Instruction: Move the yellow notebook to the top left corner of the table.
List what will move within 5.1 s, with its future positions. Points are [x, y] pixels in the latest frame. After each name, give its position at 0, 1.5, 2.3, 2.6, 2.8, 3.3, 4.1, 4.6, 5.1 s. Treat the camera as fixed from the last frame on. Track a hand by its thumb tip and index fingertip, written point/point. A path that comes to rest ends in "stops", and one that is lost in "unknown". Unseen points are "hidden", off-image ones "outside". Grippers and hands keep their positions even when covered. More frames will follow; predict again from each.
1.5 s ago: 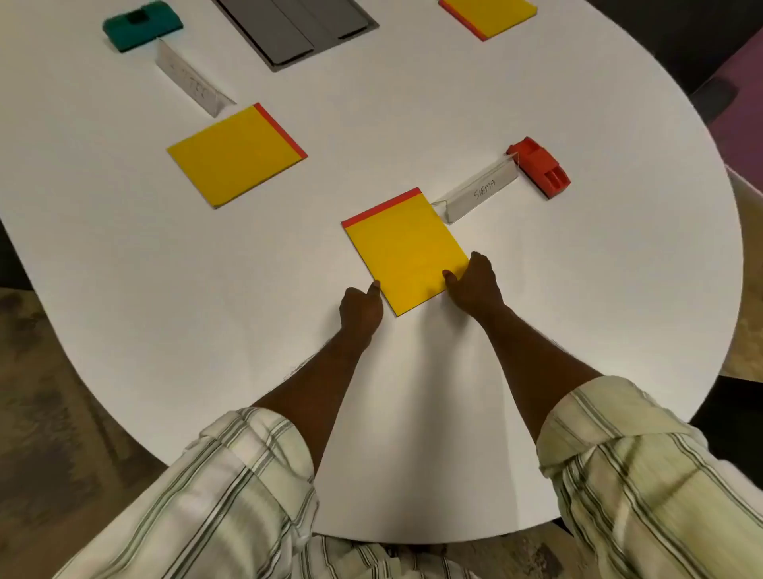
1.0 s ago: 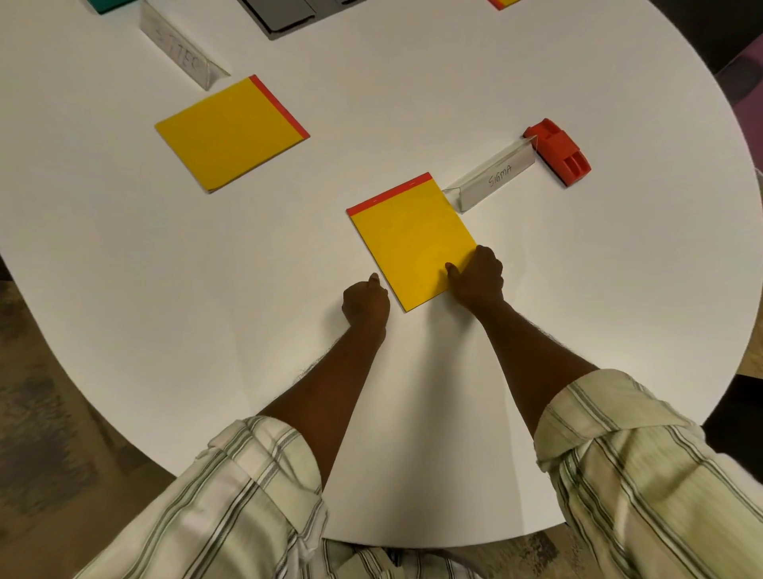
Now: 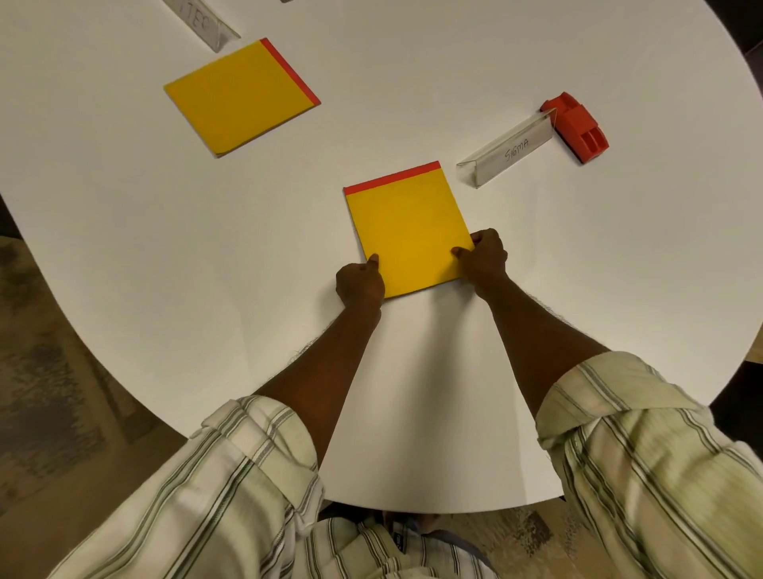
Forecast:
yellow notebook with red spine: [409, 229] outside outside outside outside outside outside outside outside
left hand: [368, 257]/[374, 282] outside outside outside outside outside outside outside outside
right hand: [454, 249]/[470, 241] outside/[29, 434] outside outside outside outside outside outside outside

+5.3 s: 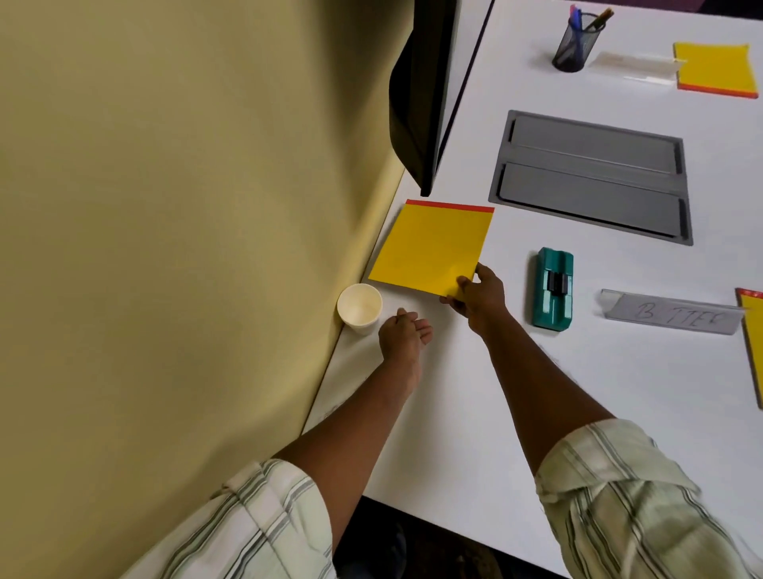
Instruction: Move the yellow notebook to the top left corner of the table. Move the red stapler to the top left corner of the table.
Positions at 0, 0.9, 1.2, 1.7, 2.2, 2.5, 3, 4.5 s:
yellow notebook with red spine: [433, 248] [418, 251] stops
left hand: [403, 312]/[419, 316] [402, 310]/[417, 316] [422, 320]/[436, 329] [525, 433]/[511, 417] outside/[641, 568] outside unknown
right hand: [463, 285]/[467, 266] [439, 293]/[455, 292] [455, 315]/[466, 310] [526, 442]/[544, 406] outside outside unknown

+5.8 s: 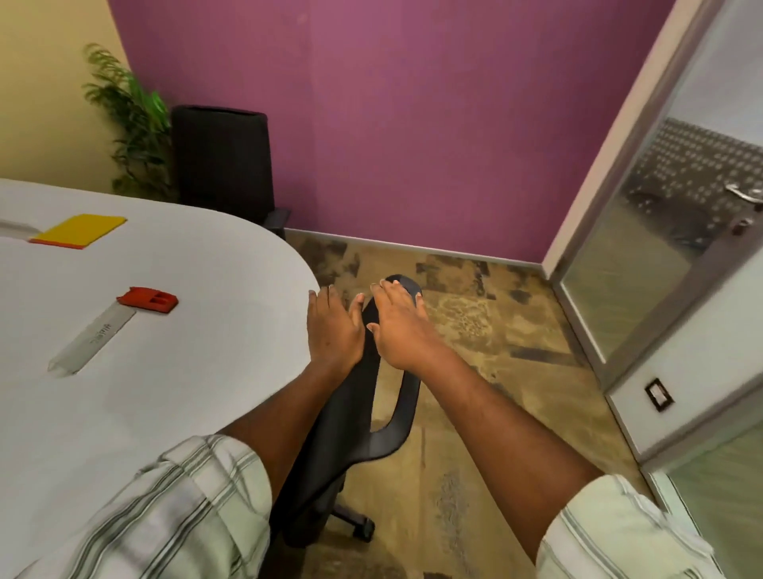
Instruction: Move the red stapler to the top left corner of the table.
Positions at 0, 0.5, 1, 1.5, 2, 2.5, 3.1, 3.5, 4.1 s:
left hand: [358, 297]/[333, 288] [379, 258]/[359, 252] [353, 233]/[334, 238] [324, 235]/[301, 238] [303, 239]/[282, 249] [259, 251]/[244, 268] [201, 272]/[184, 297] [185, 285]/[162, 309] [182, 288]/[169, 300]
right hand: [372, 319]/[375, 279] [399, 263]/[392, 233] [370, 235]/[361, 218] [332, 238]/[319, 226] [310, 232]/[293, 222] [271, 249]/[255, 241] [192, 258]/[169, 258] [149, 276]/[117, 281] [159, 280]/[141, 286]

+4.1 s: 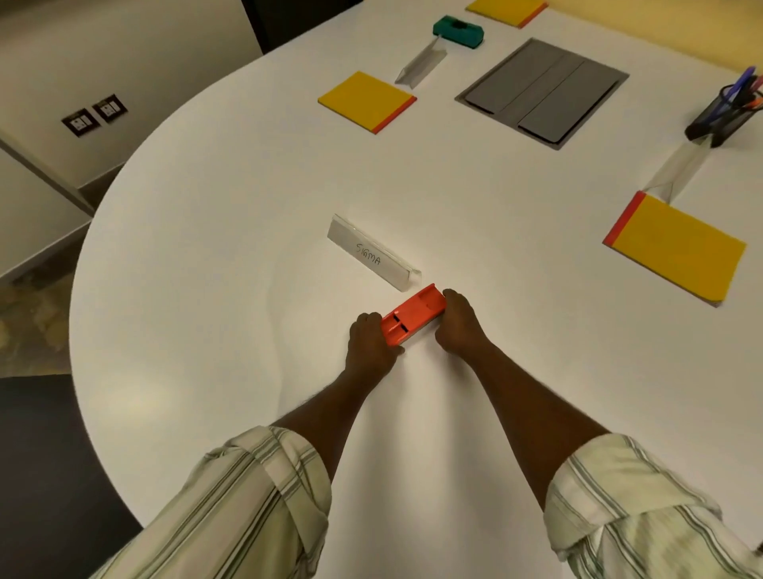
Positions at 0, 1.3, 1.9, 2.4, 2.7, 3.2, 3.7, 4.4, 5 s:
red stapler: [412, 314] outside outside outside outside outside outside outside outside
left hand: [406, 352]/[384, 330] outside outside outside outside outside outside outside outside
right hand: [442, 325]/[441, 302] outside outside outside outside outside outside outside outside

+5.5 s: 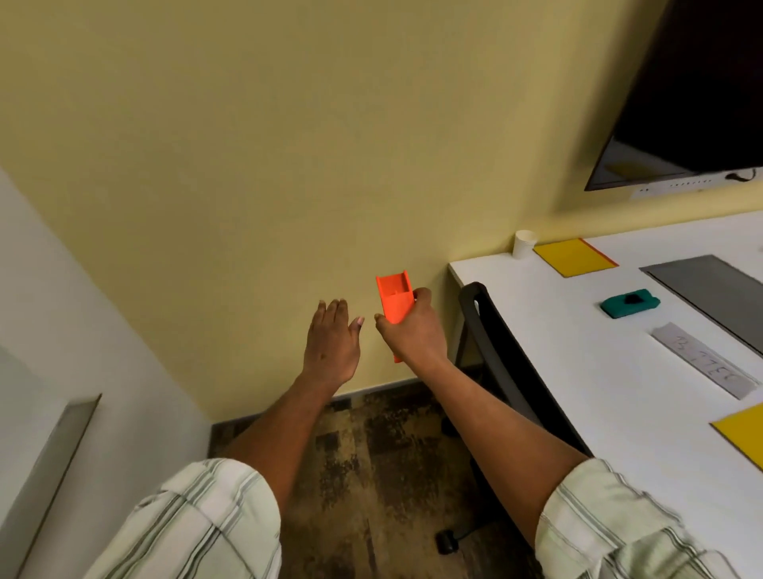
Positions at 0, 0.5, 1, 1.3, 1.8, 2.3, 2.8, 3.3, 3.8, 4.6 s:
red stapler: [398, 313] [435, 236] [491, 212] [520, 213] [561, 220] [602, 226] [625, 232] [627, 243] [616, 244] [612, 243]
left hand: [357, 317]/[338, 299] [402, 247]/[394, 245] [471, 214]/[464, 215] [501, 213]/[499, 215] [537, 217]/[540, 214] [577, 226]/[581, 221] [594, 239]/[595, 233] [600, 245]/[602, 240] [601, 244]/[603, 238] [593, 245]/[596, 240]
right hand: [375, 314]/[408, 293] [421, 229]/[445, 225] [477, 209]/[501, 209] [508, 210]/[532, 212] [546, 218]/[571, 224] [588, 225]/[609, 231] [613, 236]/[633, 229] [618, 246]/[636, 240] [610, 246]/[624, 242] [614, 240]/[634, 237]

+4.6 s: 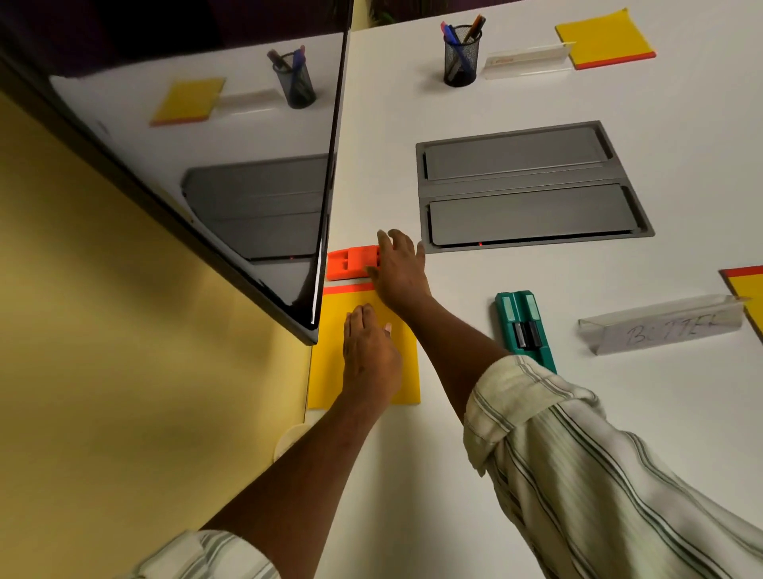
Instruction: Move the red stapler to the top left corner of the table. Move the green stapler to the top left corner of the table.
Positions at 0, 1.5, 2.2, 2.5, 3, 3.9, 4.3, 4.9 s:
green stapler: [525, 332] [525, 332] [521, 333] [520, 329] [518, 305] [377, 215] [369, 229] [368, 234]
left hand: [386, 326]/[367, 304] [529, 527]/[484, 464] [509, 443]/[476, 401] [497, 414]/[468, 378] [484, 380]/[457, 348] [436, 330]/[431, 335] [431, 327]/[426, 335] [440, 348]/[425, 348]
right hand: [372, 266]/[381, 233] [592, 461]/[617, 428] [524, 398]/[572, 379] [507, 377]/[559, 361] [524, 353]/[549, 335] [407, 228]/[399, 201] [396, 232]/[387, 209] [401, 245]/[389, 209]

